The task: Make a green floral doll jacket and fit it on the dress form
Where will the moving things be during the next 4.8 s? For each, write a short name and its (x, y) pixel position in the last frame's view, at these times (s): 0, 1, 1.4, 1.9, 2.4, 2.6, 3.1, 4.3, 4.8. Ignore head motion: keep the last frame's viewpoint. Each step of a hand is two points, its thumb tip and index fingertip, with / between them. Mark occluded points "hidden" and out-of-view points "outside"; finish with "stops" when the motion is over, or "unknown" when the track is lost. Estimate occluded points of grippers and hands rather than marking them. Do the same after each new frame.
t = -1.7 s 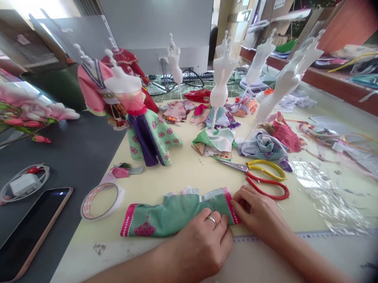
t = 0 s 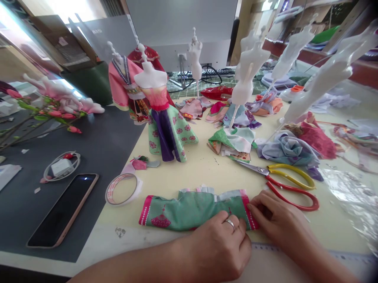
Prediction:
left hand: (244, 247)/(245, 235) (245, 248)/(246, 236) (250, 256)/(252, 241) (249, 257)/(251, 240) (246, 251)/(247, 238) (246, 250)/(246, 237) (245, 251)/(248, 236) (247, 249)/(251, 234) (247, 247)/(251, 231)

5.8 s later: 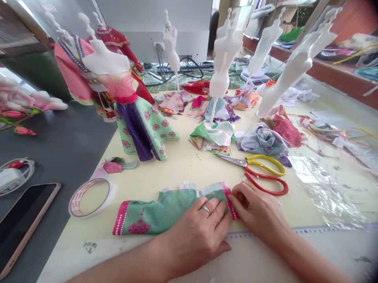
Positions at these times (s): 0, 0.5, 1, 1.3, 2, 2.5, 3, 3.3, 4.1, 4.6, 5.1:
left hand: (233, 245)/(232, 214) (232, 249)/(227, 209) (231, 247)/(227, 209) (225, 228)/(222, 210) (200, 196)/(200, 202) (200, 195)/(200, 203) (201, 194)/(199, 202) (201, 195)/(200, 203) (202, 195)/(200, 201) (202, 194)/(200, 200) (201, 195)/(201, 195)
right hand: (232, 194)/(235, 198) (232, 194)/(231, 199) (233, 195)/(227, 195) (231, 197)/(226, 198) (235, 196)/(237, 203) (236, 199)/(236, 204) (235, 197)/(236, 203) (235, 197)/(236, 202) (235, 196)/(237, 200) (234, 197)/(227, 198) (233, 196)/(228, 199)

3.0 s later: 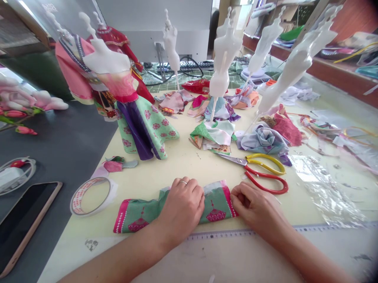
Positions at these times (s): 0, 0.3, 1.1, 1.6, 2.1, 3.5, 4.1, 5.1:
left hand: (201, 193)/(199, 200) (201, 194)/(200, 201) (202, 193)/(200, 200) (202, 192)/(200, 199) (201, 194)/(201, 193) (205, 187)/(205, 188) (218, 186)/(218, 189) (221, 188)/(228, 189)
right hand: (235, 195)/(236, 202) (235, 195)/(236, 200) (235, 194)/(237, 199) (234, 195)/(227, 197) (233, 194)/(228, 197) (233, 200)/(232, 202) (233, 199)/(233, 203) (233, 199)/(231, 200)

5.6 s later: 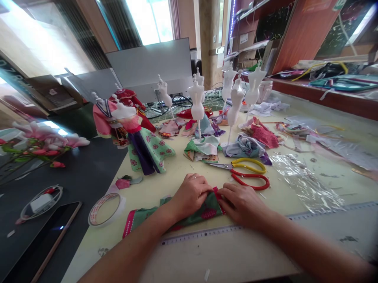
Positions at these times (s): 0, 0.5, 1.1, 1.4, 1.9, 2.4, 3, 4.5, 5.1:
left hand: (210, 190)/(217, 191) (211, 190)/(216, 192) (210, 190)/(215, 193) (209, 191)/(214, 193) (210, 190)/(215, 193) (201, 188)/(205, 190) (189, 190)/(196, 192) (195, 197)/(201, 200) (195, 197)/(201, 200)
right hand: (220, 197)/(219, 199) (221, 197)/(219, 199) (222, 195)/(220, 195) (222, 194)/(217, 192) (221, 195)/(220, 198) (221, 196)/(217, 195) stops

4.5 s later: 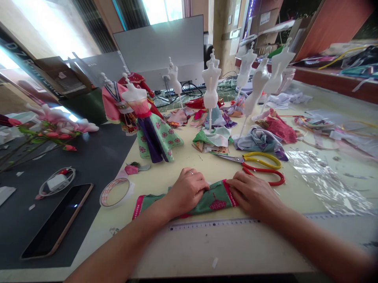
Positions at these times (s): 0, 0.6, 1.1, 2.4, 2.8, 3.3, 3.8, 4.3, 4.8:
left hand: (204, 187)/(210, 191) (204, 187)/(209, 191) (205, 187)/(209, 192) (203, 189)/(207, 192) (193, 179)/(195, 179) (191, 184)/(193, 188) (189, 186)/(194, 186) (190, 185)/(196, 187) (195, 187)/(196, 188)
right hand: (231, 187)/(226, 184) (231, 187)/(226, 185) (226, 194)/(215, 184) (219, 211)/(210, 190) (220, 206)/(211, 191) (219, 202)/(211, 189) (219, 196)/(211, 186) (204, 187)/(199, 191) (200, 186)/(202, 191)

